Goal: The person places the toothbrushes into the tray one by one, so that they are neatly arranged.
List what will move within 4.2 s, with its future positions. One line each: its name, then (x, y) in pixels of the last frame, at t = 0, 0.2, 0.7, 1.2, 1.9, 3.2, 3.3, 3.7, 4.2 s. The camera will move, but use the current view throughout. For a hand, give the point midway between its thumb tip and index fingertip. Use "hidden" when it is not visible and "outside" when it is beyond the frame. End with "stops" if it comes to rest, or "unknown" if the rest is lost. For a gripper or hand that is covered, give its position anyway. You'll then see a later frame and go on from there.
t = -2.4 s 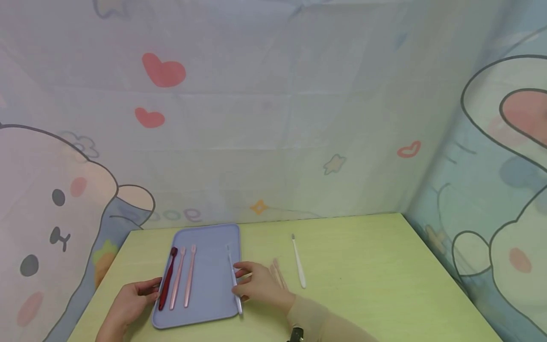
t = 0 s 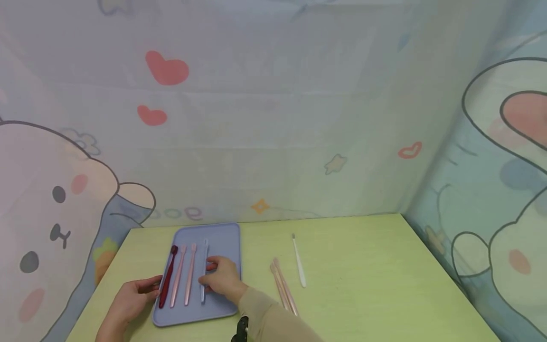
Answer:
right hand: (206, 264) (206, 264) (204, 265) (203, 266) (203, 266) (203, 266) (204, 265) (206, 262) (225, 252)

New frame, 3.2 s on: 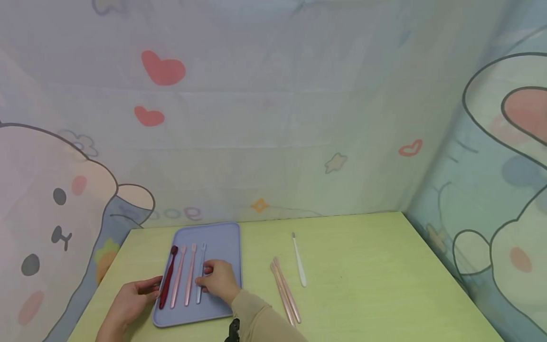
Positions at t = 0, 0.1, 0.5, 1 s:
right hand: (204, 266) (204, 265) (207, 262) (225, 252)

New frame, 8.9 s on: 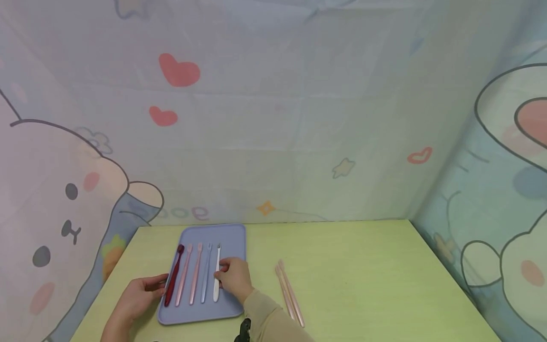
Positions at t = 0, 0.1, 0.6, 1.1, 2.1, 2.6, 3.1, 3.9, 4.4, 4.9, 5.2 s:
right hand: (219, 263) (219, 263) (219, 263) (218, 261) (239, 256) (261, 257) (281, 260) (288, 277) stops

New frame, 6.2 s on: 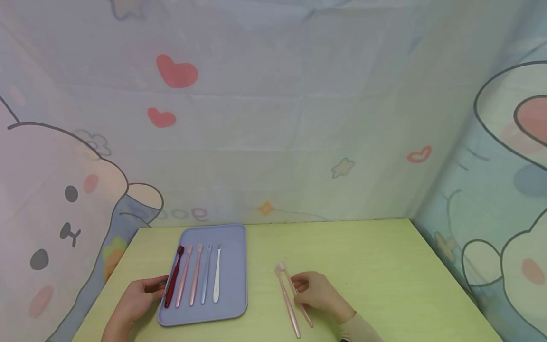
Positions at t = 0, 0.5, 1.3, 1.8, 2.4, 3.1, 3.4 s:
pink toothbrush: (297, 294) (297, 294) (297, 294) (298, 294) (297, 293) (262, 275) (243, 274)
right hand: (291, 283) (292, 283) (293, 282) (293, 282) (292, 280) (260, 262) (243, 261)

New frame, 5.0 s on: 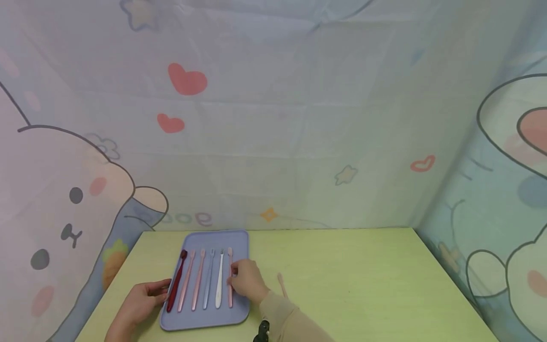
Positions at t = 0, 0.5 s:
right hand: (232, 271) (241, 263)

